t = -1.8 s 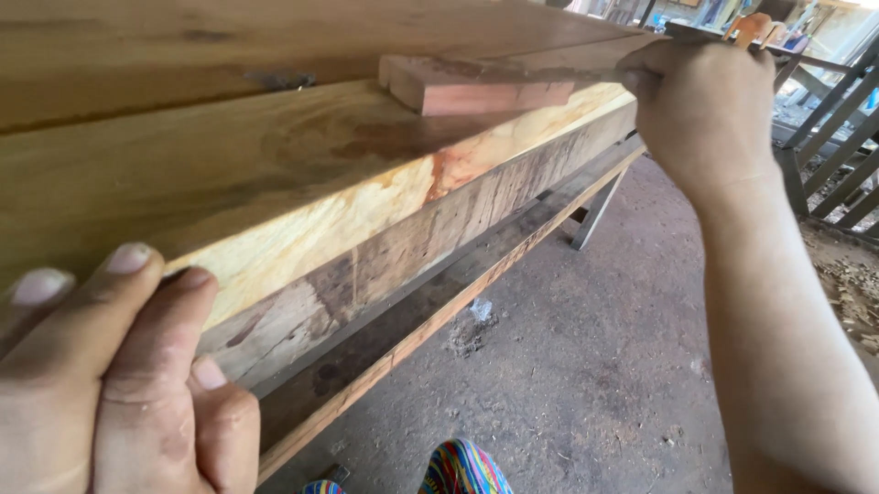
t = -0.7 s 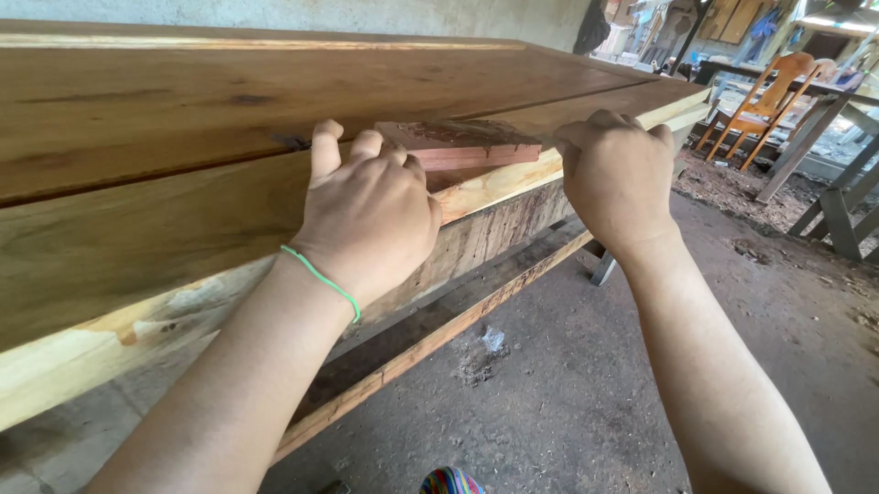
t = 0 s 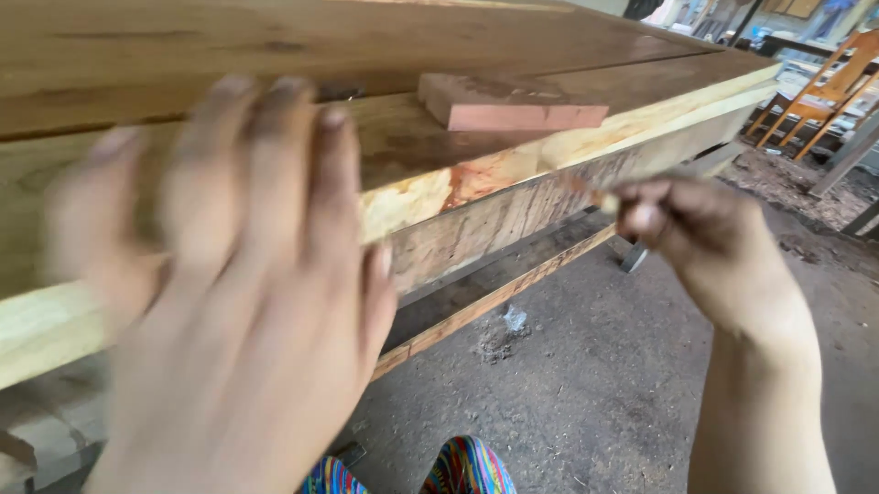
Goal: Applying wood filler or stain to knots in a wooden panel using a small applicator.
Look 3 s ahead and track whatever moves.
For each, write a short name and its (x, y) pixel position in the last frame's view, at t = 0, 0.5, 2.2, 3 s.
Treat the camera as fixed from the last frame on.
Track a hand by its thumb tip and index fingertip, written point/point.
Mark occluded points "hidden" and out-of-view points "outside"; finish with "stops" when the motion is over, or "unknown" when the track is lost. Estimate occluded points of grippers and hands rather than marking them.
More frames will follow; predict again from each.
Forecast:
thin wooden applicator stick: (604, 200) (497, 266) (486, 239) (490, 232)
large wooden door panel: (343, 58) (312, 183) hidden (271, 207)
left hand: (405, 210)/(367, 136) (192, 333)/(179, 306) unknown
right hand: (634, 220)/(618, 202) (518, 277)/(521, 261) (504, 242)/(507, 241) (505, 235)/(509, 230)

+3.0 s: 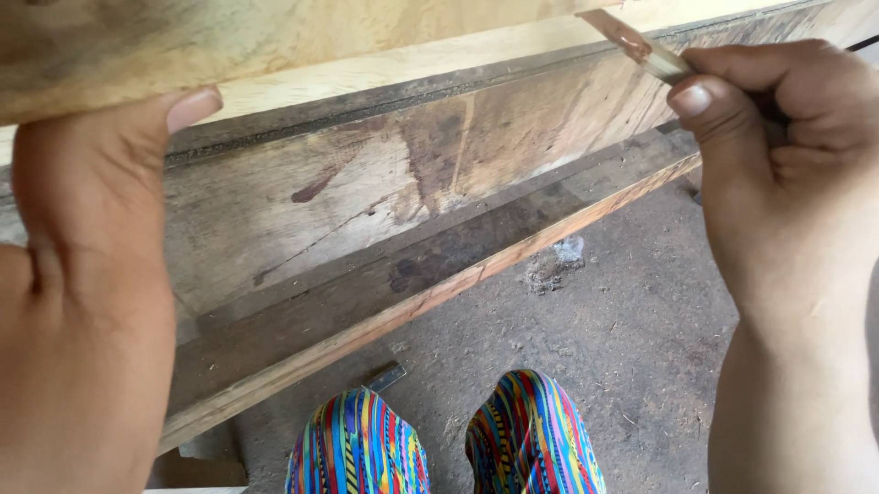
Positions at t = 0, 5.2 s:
thin wooden applicator stick: (666, 65) (436, 148)
large wooden door panel: (302, 34) outside
left hand: (179, 99)/(181, 89) outside
right hand: (695, 68)/(707, 59) (501, 119)/(464, 78)

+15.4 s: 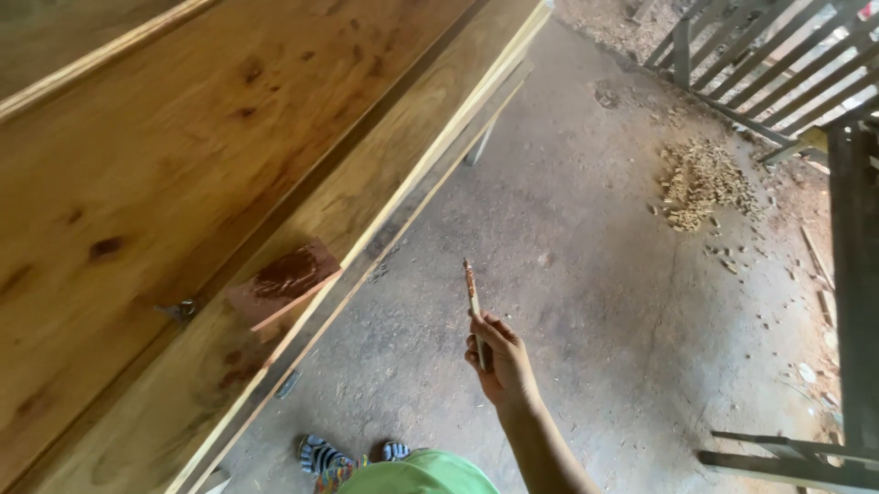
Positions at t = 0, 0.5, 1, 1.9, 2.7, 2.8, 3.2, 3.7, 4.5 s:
thin wooden applicator stick: (475, 307) (417, 314) (394, 317) (371, 344) (425, 305) (430, 303) (440, 294) (446, 262) (331, 364)
right hand: (475, 319)/(472, 315) (424, 335)/(421, 320) (403, 333)/(400, 316) (382, 357)/(375, 342) (435, 311)/(420, 303) (439, 310)/(425, 302) (447, 302)/(431, 293) (448, 267)/(439, 262) (336, 361)/(321, 354)

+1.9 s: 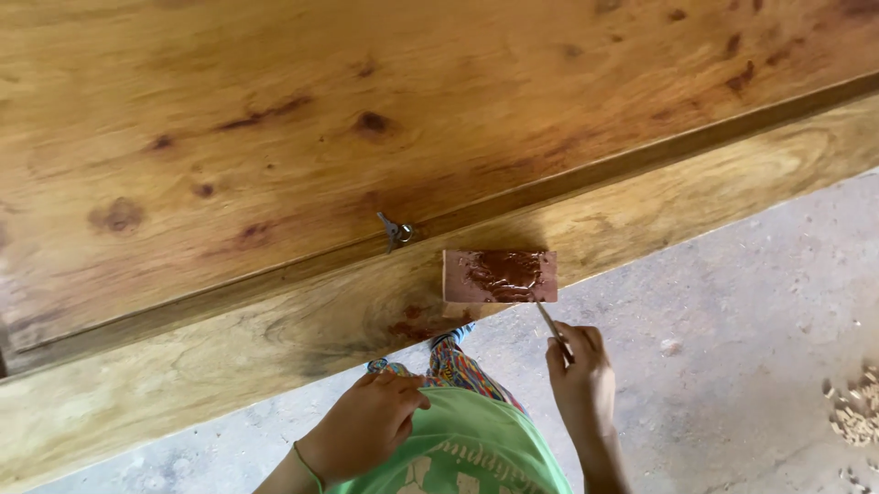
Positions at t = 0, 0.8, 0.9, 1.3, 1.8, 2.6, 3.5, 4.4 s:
thin wooden applicator stick: (552, 327) (618, 328) (627, 330) (636, 328) (661, 304) (519, 320) (496, 319) (608, 476)
left hand: (409, 418)/(422, 409) (376, 335)/(380, 305) (369, 329)/(374, 298) (348, 310)/(337, 274) (307, 273)/(270, 230) (234, 169)/(201, 117) (293, 237)/(280, 176) (323, 217)/(320, 163)
right hand: (554, 345)/(558, 327) (626, 340)/(613, 322) (633, 343)/(621, 326) (638, 340)/(626, 321) (658, 309)/(654, 300) (523, 320)/(517, 306) (495, 329)/(489, 312) (600, 486)/(604, 466)

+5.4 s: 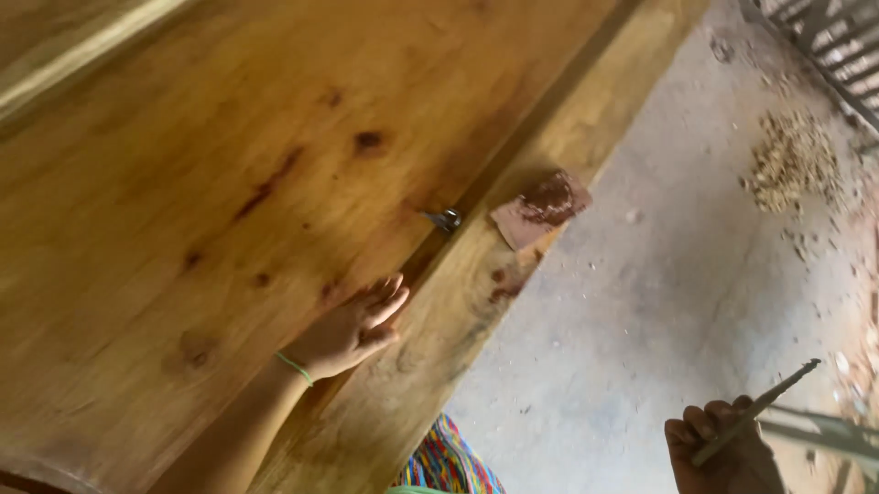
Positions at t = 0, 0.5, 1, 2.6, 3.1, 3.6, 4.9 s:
thin wooden applicator stick: (754, 410) (657, 305) (405, 246) (517, 270) (520, 302) (536, 311) (580, 386)
left hand: (384, 321)/(394, 283) (352, 258)/(354, 238) (51, 187)/outside unknown
right hand: (739, 409)/(749, 396) (649, 308)/(644, 295) (418, 260)/(405, 245) (529, 290)/(524, 277) (528, 315)/(523, 310) (541, 329)/(534, 322) (579, 408)/(571, 398)

